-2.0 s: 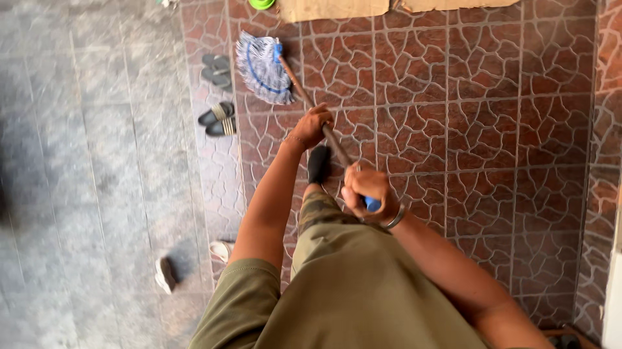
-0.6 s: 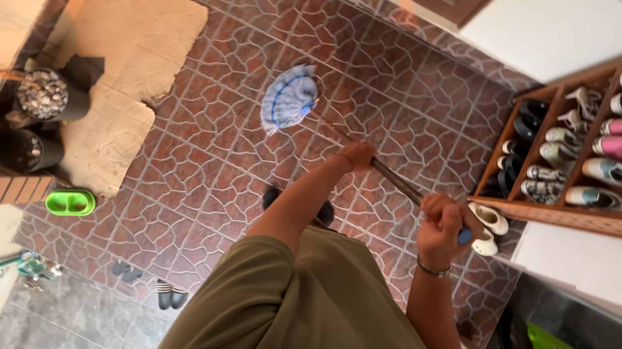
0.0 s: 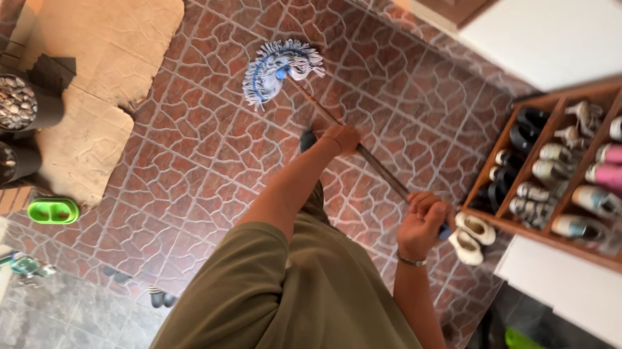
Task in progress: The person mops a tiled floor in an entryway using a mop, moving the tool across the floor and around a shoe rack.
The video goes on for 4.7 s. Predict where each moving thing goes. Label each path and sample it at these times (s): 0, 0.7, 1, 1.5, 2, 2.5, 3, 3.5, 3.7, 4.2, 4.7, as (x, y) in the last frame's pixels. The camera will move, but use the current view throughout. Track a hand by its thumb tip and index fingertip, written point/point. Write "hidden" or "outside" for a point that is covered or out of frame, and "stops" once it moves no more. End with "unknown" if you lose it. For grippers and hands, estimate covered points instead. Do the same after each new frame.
blue and white string mop: (326, 111) outside outside outside outside outside outside outside outside outside outside
left hand: (358, 153)/(351, 146) (302, 22)/outside (275, 34)/(262, 17) outside outside outside (370, 32)/(357, 31) (346, 5)/(334, 6) outside outside outside
right hand: (441, 204)/(426, 215) outside outside outside outside outside outside outside outside outside outside

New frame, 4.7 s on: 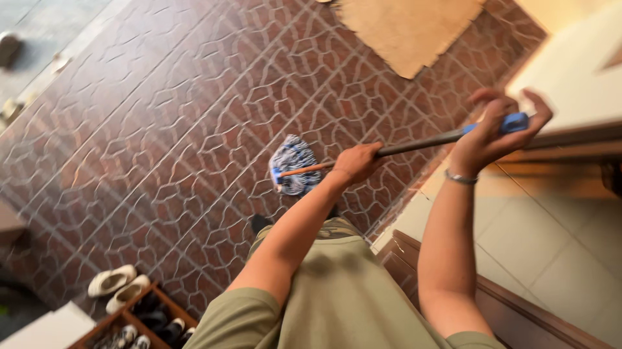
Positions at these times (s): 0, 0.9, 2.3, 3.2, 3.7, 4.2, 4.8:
blue and white string mop: (342, 163) (115, 233) outside outside outside outside outside
left hand: (385, 159)/(377, 154) (177, 209)/(170, 205) (116, 274)/(113, 272) (121, 273)/(116, 269) (89, 286)/(85, 281) (53, 305)/(54, 302) (16, 286)/(1, 278)
right hand: (505, 97)/(530, 88) (154, 226)/(176, 225) outside (39, 346)/outside outside outside outside

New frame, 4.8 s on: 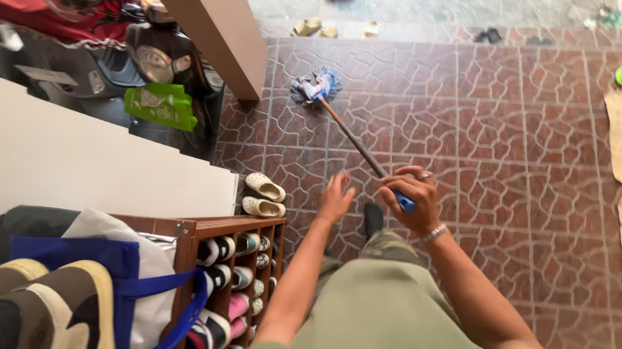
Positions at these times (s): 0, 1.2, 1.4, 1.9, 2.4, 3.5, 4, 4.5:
blue and white string mop: (342, 126) (415, 46) (429, 37) (452, 37) outside (451, 117) (461, 80) outside
left hand: (353, 189)/(348, 173) (367, 137)/(365, 119) (380, 127)/(378, 113) (457, 86)/(459, 75) (396, 50)/(403, 42) (434, 176)/(432, 167) (429, 131)/(444, 127) (387, 51)/(397, 39)
right hand: (382, 189)/(386, 188) (417, 99)/(426, 103) (430, 93)/(441, 100) (545, 21)/(535, 47) outside/(418, 9) (489, 142)/(485, 166) (462, 109)/(453, 121) outside/(483, 2)

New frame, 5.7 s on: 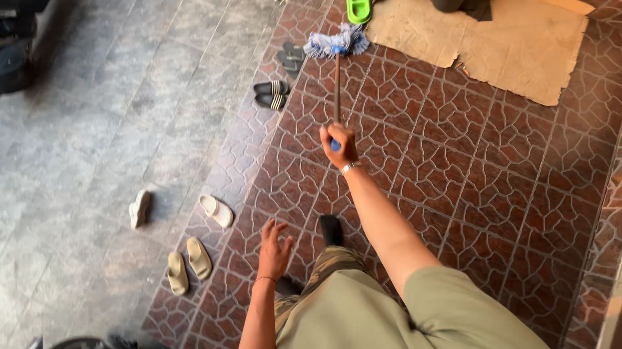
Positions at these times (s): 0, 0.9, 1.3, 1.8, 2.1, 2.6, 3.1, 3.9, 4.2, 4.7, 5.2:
blue and white string mop: (337, 82) (335, 313) outside outside outside outside outside outside outside outside outside
left hand: (291, 237)/(285, 224) (344, 304)/(361, 294) outside outside outside (586, 306)/(599, 309) (604, 252)/outside outside outside outside outside
right hand: (321, 129)/(332, 139) outside outside outside outside outside outside outside outside outside outside

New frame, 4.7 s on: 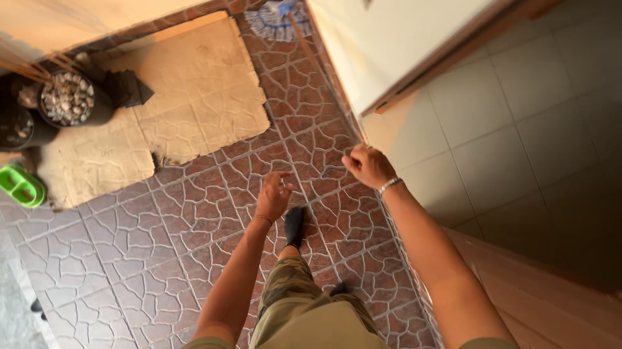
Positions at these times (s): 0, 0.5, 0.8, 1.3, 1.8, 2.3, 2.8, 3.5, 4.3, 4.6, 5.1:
blue and white string mop: (311, 58) (413, 228) (444, 297) (416, 240) (368, 113) (343, 85) (351, 261) outside outside outside outside
left hand: (289, 186)/(287, 175) (399, 243)/(408, 215) (447, 301)/(443, 292) (416, 262)/(415, 254) (334, 184)/(339, 160) (315, 163)/(319, 137) (357, 283)/(360, 273) outside outside outside outside
right hand: (342, 158)/(359, 166) (468, 314)/(476, 318) outside outside (404, 189)/(397, 202) (377, 164)/(379, 180) outside outside outside outside outside

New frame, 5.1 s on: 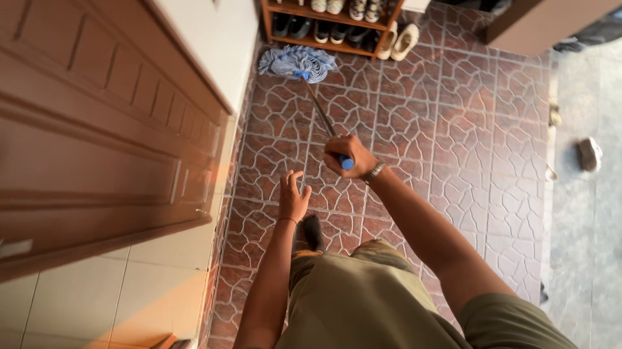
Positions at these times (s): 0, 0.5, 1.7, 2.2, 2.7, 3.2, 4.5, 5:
blue and white string mop: (315, 99) (429, 134) (566, 32) outside outside outside outside outside
left hand: (308, 188)/(300, 173) (427, 170)/(428, 148) (509, 77)/(519, 77) (536, 40)/(550, 43) (581, 26)/(593, 29) outside outside (600, 84)/(595, 99)
right hand: (327, 157)/(331, 158) (482, 156)/(474, 169) (580, 40)/(591, 51) outside outside outside outside outside

